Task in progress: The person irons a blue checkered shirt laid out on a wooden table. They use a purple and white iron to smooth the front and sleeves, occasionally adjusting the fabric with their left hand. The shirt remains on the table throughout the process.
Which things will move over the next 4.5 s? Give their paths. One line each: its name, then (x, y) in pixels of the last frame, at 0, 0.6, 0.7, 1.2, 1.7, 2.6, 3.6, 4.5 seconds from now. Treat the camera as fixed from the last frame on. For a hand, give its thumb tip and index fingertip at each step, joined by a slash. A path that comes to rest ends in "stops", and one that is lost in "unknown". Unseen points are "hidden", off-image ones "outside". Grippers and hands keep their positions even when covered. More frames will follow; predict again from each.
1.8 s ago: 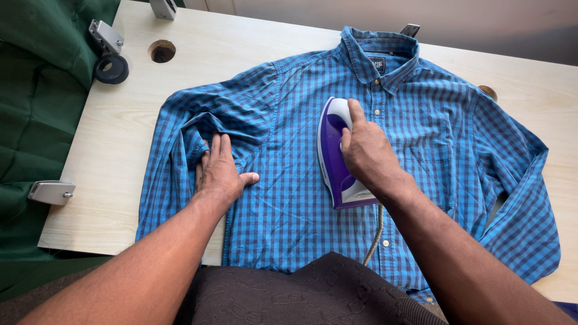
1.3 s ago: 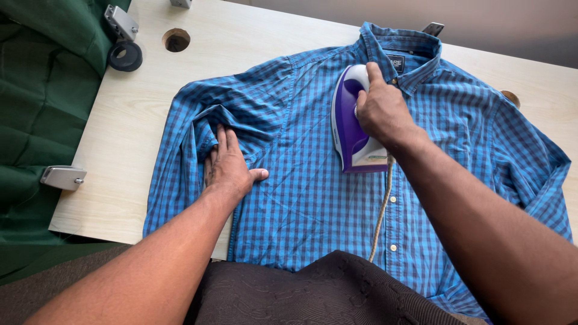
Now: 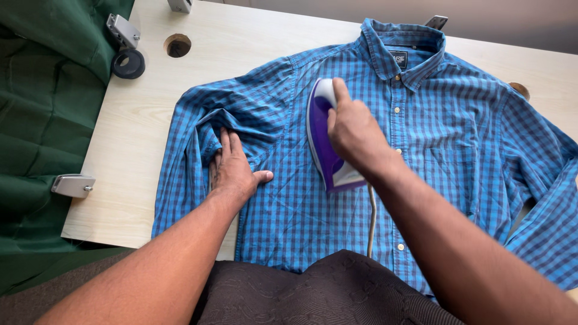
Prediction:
purple and white iron: (331, 137) (319, 117) (318, 117) (314, 129) (315, 140) (315, 175) (347, 219) (329, 229)
left hand: (272, 176)/(228, 127) (273, 174)/(232, 125) (273, 174)/(231, 125) (273, 174)/(232, 125) (274, 175)/(232, 125) (274, 173)/(230, 125) (273, 190)/(255, 150) (241, 203)/(263, 164)
right hand: (333, 110)/(341, 80) (320, 87)/(329, 59) (319, 87)/(327, 61) (315, 101)/(322, 71) (316, 113)/(324, 80) (319, 153)/(327, 119) (355, 199)/(365, 165) (331, 211)/(338, 174)

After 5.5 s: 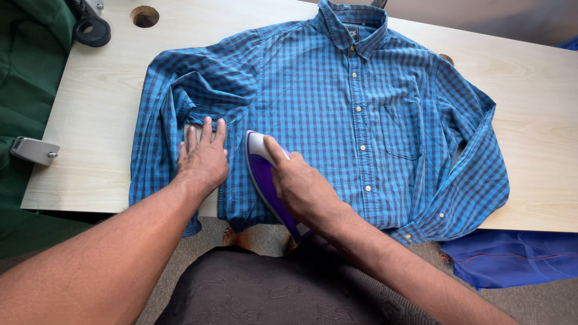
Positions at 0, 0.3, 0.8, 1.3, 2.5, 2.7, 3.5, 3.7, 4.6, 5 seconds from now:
purple and white iron: (271, 182) (286, 177) (290, 145) (344, 133) (531, 176) (558, 179) (563, 160) (560, 156) (553, 157) (549, 157)
left hand: (223, 153)/(222, 122) (225, 156)/(218, 122) (232, 164)/(212, 133) (263, 193)/(237, 169) (395, 203)/(371, 181) (424, 205)/(398, 185) (482, 187)/(455, 173) stops
right hand: (275, 169)/(273, 136) (286, 162)/(304, 126) (310, 160)/(320, 142) (378, 187)/(380, 179) outside outside outside outside outside outside

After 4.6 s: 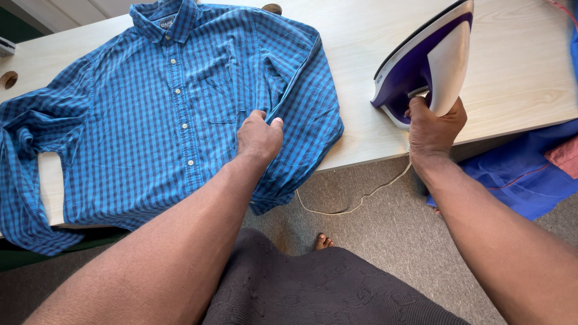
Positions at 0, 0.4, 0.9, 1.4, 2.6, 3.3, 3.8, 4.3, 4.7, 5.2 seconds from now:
purple and white iron: (426, 65) (428, 66) (425, 62) (426, 79) stops
blue checkered shirt: (166, 99) (166, 99) (166, 99) (166, 99) (166, 99) (166, 99) (153, 69) (160, 72) stops
left hand: (277, 120)/(260, 115) (276, 120)/(259, 115) (275, 121)/(257, 115) (258, 133)/(241, 126) (62, 158)/(67, 155) (61, 135)/(43, 134) (53, 122)/(31, 123) (50, 102)/(44, 114) (57, 107)/(56, 111) (48, 102)/(44, 104)
right hand: (413, 99)/(421, 92) (411, 104)/(423, 98) (409, 96)/(442, 90) (403, 154)/(436, 161) (129, 153)/(156, 136) (137, 111)/(164, 96) (150, 96)/(173, 88) (150, 78)/(172, 75) (154, 73)/(166, 77) (142, 69)/(159, 66)

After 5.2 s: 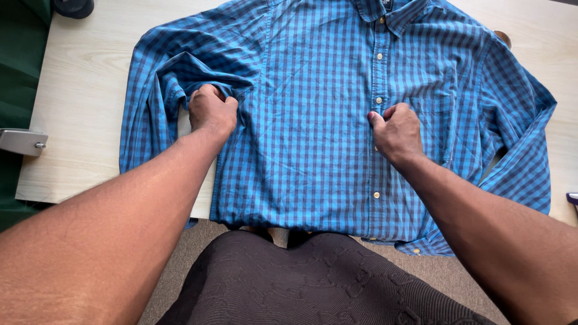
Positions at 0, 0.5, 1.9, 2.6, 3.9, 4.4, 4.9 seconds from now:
blue checkered shirt: (356, 104) (360, 96) (355, 73) (351, 75) stops
left hand: (229, 101)/(221, 100) (228, 83)/(218, 82) (236, 27)/(207, 0) (220, 58)/(209, 56) (212, 23)/(197, 21) unknown
right hand: (371, 113)/(388, 115) (383, 95)/(392, 101) (389, 29)/(414, 21) (388, 72)/(398, 72) (399, 42)/(405, 37) (398, 38)/(410, 33) (398, 38)/(405, 28)

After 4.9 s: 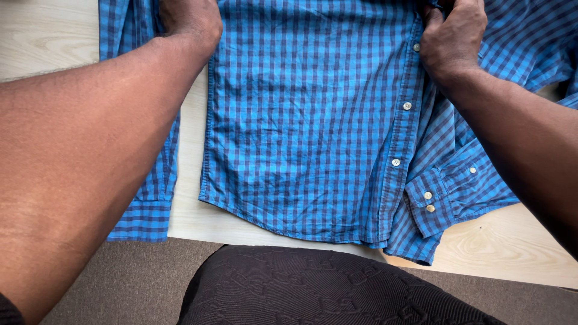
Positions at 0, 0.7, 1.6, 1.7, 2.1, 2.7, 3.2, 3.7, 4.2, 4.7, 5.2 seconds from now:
blue checkered shirt: (363, 54) (365, 93) (375, 96) stops
right hand: (434, 14)/(445, 2) (366, 152)/(388, 117) (359, 168)/(388, 131) (361, 169)/(390, 133) (376, 200)/(398, 172) (410, 301)/(427, 262) outside/(472, 301) outside outside outside outside

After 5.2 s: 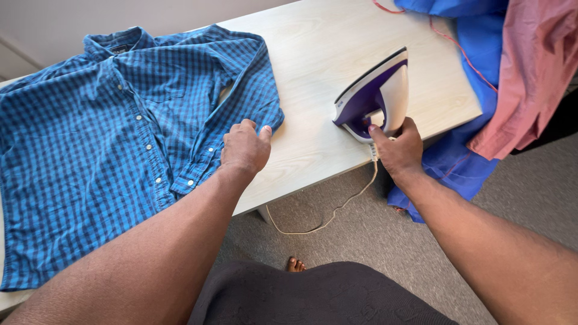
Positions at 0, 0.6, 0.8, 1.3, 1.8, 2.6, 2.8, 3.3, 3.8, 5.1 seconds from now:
purple and white iron: (375, 99) (384, 99) (382, 95) (355, 98) (322, 106) (251, 113) (226, 117) (178, 126) (145, 112) (89, 110)
left hand: (268, 129)/(251, 125) (262, 132)/(245, 130) (258, 133)/(241, 131) (236, 143)/(222, 142) (195, 166)/(184, 168) (89, 206)/(85, 206) (58, 220)/(57, 218) outside/(3, 256) outside outside
right hand: (372, 128)/(387, 122) (385, 122)/(384, 117) (384, 118)/(384, 113) (359, 121)/(359, 114) (322, 135)/(322, 133) (212, 164)/(210, 163) (173, 175)/(173, 171) (97, 199)/(100, 199) (59, 161)/(61, 163) outside

